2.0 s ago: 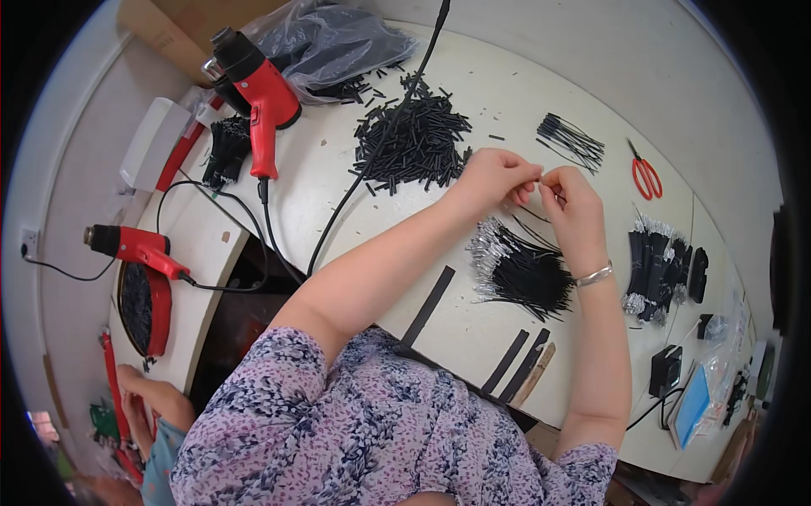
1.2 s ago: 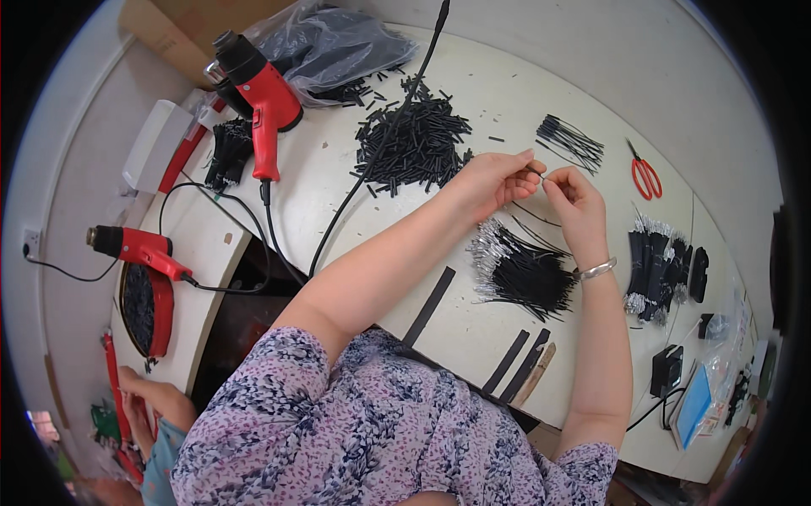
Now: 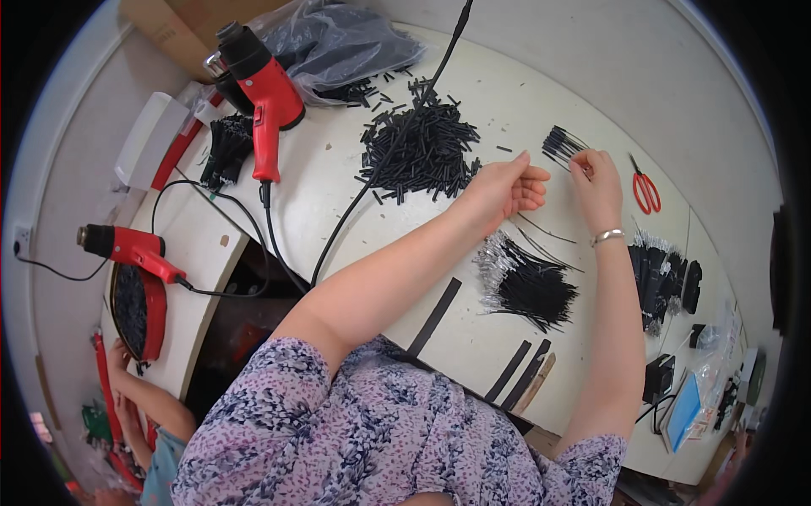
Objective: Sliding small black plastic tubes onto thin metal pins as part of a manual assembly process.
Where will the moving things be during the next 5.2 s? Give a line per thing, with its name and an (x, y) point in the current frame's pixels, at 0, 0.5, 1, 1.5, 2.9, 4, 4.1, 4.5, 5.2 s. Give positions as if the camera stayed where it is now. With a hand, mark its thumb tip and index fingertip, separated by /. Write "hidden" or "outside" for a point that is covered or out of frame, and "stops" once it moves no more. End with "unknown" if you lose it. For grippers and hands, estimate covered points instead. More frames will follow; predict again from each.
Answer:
black wire with metal pin: (545, 231) (531, 217) (563, 197) (564, 201) (566, 204) (561, 211) (561, 208) (562, 205) (574, 199)
small black plastic tube: (504, 149) (504, 149) (528, 149) (537, 180) (541, 184) (540, 191) (536, 185) (537, 185) (547, 179)
left hand: (522, 153)/(545, 180) (502, 139)/(500, 132) (525, 154)/(520, 154) (532, 173)/(538, 180) (539, 165)/(542, 182) (545, 176)/(534, 198) (538, 166)/(534, 194) (529, 163)/(541, 183) (518, 152)/(536, 176)
right hand: (572, 166)/(576, 165) (531, 212)/(538, 213) (549, 191)/(549, 186) (548, 190)/(551, 192) (551, 195)/(554, 198) (546, 198)/(552, 197) (547, 197)/(552, 198) (545, 196)/(547, 198) (557, 189)/(561, 188)

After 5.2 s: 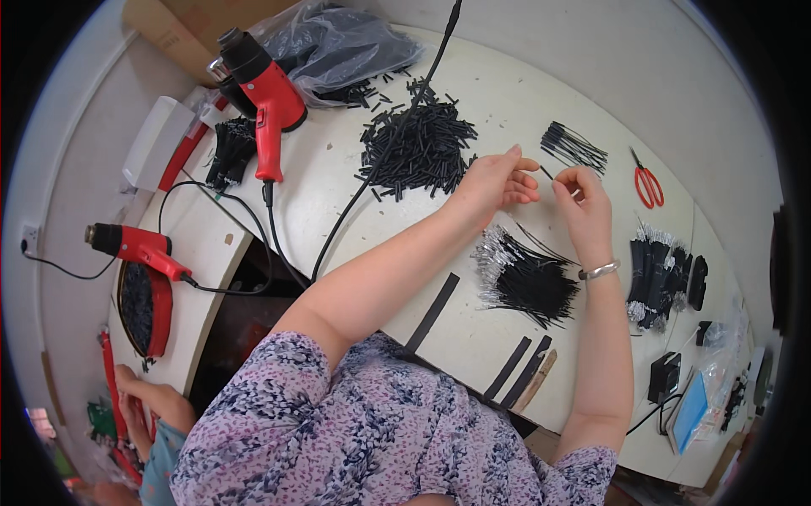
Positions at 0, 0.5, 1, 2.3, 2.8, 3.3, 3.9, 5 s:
black wire with metal pin: (572, 191) (577, 164) hidden hidden hidden hidden hidden hidden
small black plastic tube: (546, 173) (556, 151) hidden hidden hidden hidden hidden hidden
black wire with metal pin: hidden hidden (539, 224) (561, 198) (564, 193) (559, 200) (586, 172) hidden
small black plastic tube: hidden hidden hidden (539, 180) (535, 179) (534, 185) (560, 158) hidden
left hand: (516, 147)/(535, 170) (512, 143)/(529, 164) (486, 152)/(486, 150) (535, 170)/(537, 182) (530, 163)/(535, 180) (530, 164)/(540, 184) (512, 147)/(538, 176) (482, 155)/(476, 151)
right hand: (557, 183)/(561, 183) (568, 163)/(572, 160) (535, 216)/(542, 217) (551, 190)/(552, 184) (551, 193)/(557, 188) (547, 194)/(550, 197) (572, 165)/(576, 164) (531, 224)/(539, 227)

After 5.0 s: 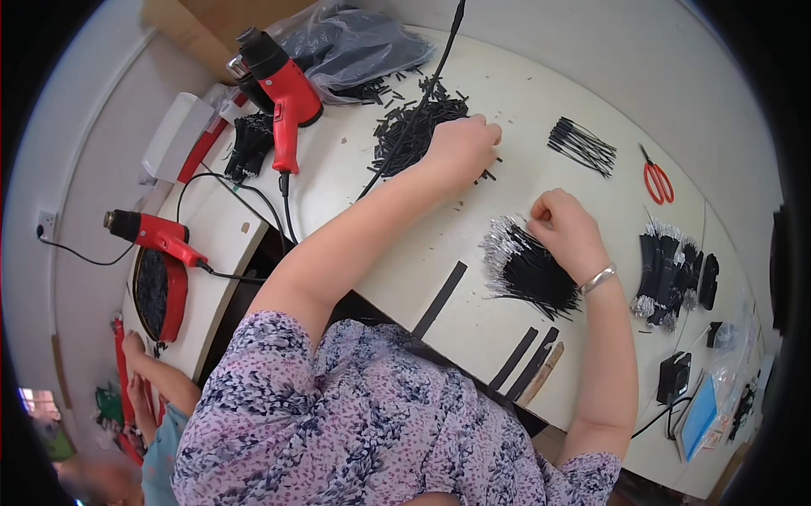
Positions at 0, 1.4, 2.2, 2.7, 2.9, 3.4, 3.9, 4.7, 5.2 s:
black wire with metal pin: (540, 220) (568, 191) (569, 193) (602, 151) (597, 135) hidden hidden hidden hidden
small black plastic tube: hidden (547, 177) (546, 175) (578, 135) (575, 123) hidden hidden hidden hidden
black wire with metal pin: hidden hidden hidden hidden hidden hidden (562, 209) (560, 203) (574, 193)
left hand: (492, 150)/(486, 146) (544, 165)/(548, 176) (539, 152)/(552, 174) (538, 155)/(553, 178) (542, 161)/(556, 180) (541, 162)/(554, 175) (492, 149)/(481, 148) (486, 157)/(485, 155) (545, 169)/(549, 173)
right hand: (539, 217)/(547, 220) (561, 189)/(565, 188) (559, 188)/(562, 188) (592, 144)/(595, 142) (590, 130)/(592, 128) (582, 165)/(584, 163) (551, 205)/(557, 207) (551, 200)/(553, 197) (562, 189)/(565, 192)

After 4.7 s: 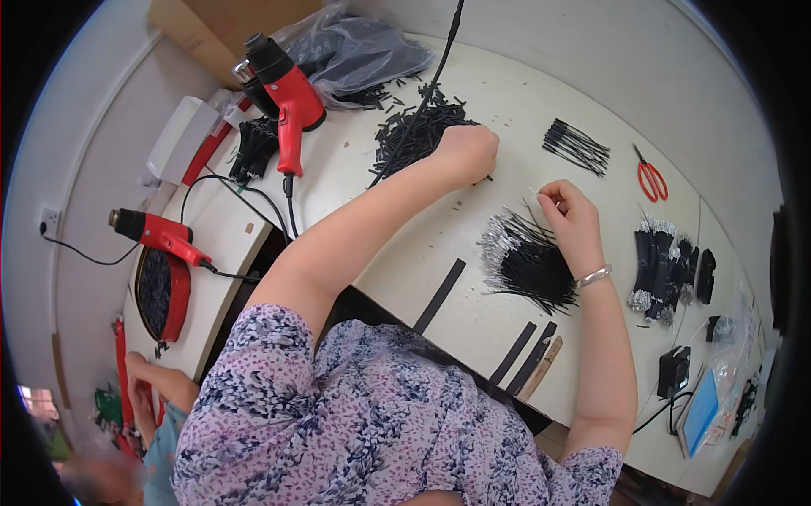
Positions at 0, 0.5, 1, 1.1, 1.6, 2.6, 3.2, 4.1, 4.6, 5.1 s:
black wire with metal pin: (555, 202) (568, 193) (569, 195) (569, 195) (576, 193) (565, 195) (581, 167) hidden hidden hidden
small black plastic tube: hidden (543, 175) (544, 180) (544, 180) (544, 179) (543, 179) (559, 156) hidden hidden hidden
black wire with metal pin: hidden hidden hidden hidden hidden hidden hidden (534, 215) (564, 188) (560, 188)
left hand: (483, 161)/(482, 159) (539, 170)/(544, 174) (541, 173)/(546, 181) (541, 172)/(547, 181) (540, 167)/(546, 180) (524, 146)/(548, 178) (484, 116)/(507, 132) (487, 171)/(484, 168) (536, 167)/(540, 172) (533, 165)/(540, 174)
right hand: (545, 200)/(548, 197) (556, 189)/(559, 192) (558, 190)/(560, 193) (558, 191)/(559, 194) (560, 189)/(564, 192) (555, 192)/(559, 192) (571, 164)/(574, 163) (531, 213)/(539, 214) (552, 182)/(556, 185) (549, 184)/(551, 185)

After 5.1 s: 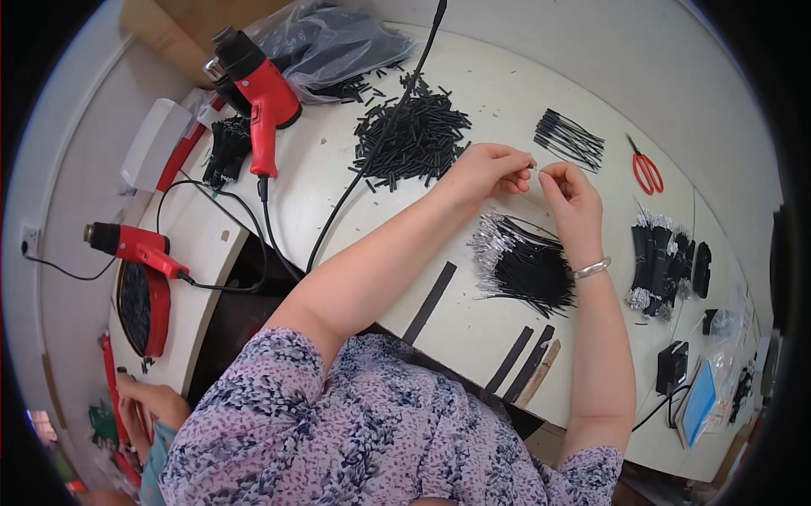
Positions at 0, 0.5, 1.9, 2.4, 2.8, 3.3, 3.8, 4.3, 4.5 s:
black wire with metal pin: (555, 182) (551, 188) (555, 184) (548, 181) (551, 190) (552, 187) (554, 188) (581, 165) (569, 160)
small black plastic tube: (530, 166) (531, 173) (531, 165) (527, 170) (533, 177) (530, 170) (532, 169) (553, 151) (545, 147)
left hand: (525, 158)/(533, 167) (534, 166)/(532, 178) (523, 144)/(536, 165) (524, 157)/(525, 170) (534, 165)/(532, 179) (525, 151)/(536, 171) (519, 139)/(537, 171) (498, 128)/(518, 149) (486, 120)/(508, 138)
right hand: (543, 178)/(545, 179) (541, 180)/(548, 177) (545, 180)/(549, 186) (538, 179)/(544, 180) (538, 183)/(543, 186) (540, 182)/(543, 186) (541, 185)/(543, 188) (564, 158)/(568, 158) (562, 154)/(566, 153)

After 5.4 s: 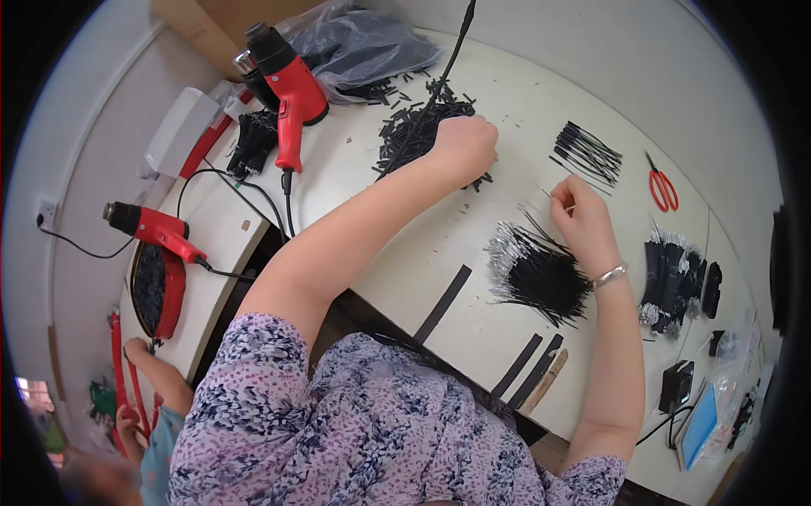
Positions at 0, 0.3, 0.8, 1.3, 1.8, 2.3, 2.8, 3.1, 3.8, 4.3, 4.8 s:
black wire with metal pin: (565, 207) (576, 189) (575, 188) (572, 198) (576, 193) (575, 191) (576, 189) (582, 188) (586, 174) (583, 178) hidden
black wire with metal pin: hidden hidden hidden hidden hidden hidden hidden hidden hidden (542, 222) (578, 192)
left hand: (490, 153)/(481, 151) (533, 153)/(528, 150) (547, 162)/(551, 173) (553, 169)/(552, 182) (556, 173)/(554, 187) (543, 151)/(555, 171) (543, 149)/(559, 173) (542, 151)/(543, 165) (539, 187)/(529, 179) (533, 173)/(530, 172) (547, 161)/(552, 169)
right hand: (557, 204)/(561, 202) (568, 189)/(566, 185) (564, 187)/(568, 188) (566, 191)/(570, 188) (564, 191)/(570, 194) (564, 187)/(568, 190) (564, 187)/(565, 190) (571, 186)/(574, 187) (580, 168)/(584, 167) (538, 220)/(545, 220) (567, 189)/(571, 190)

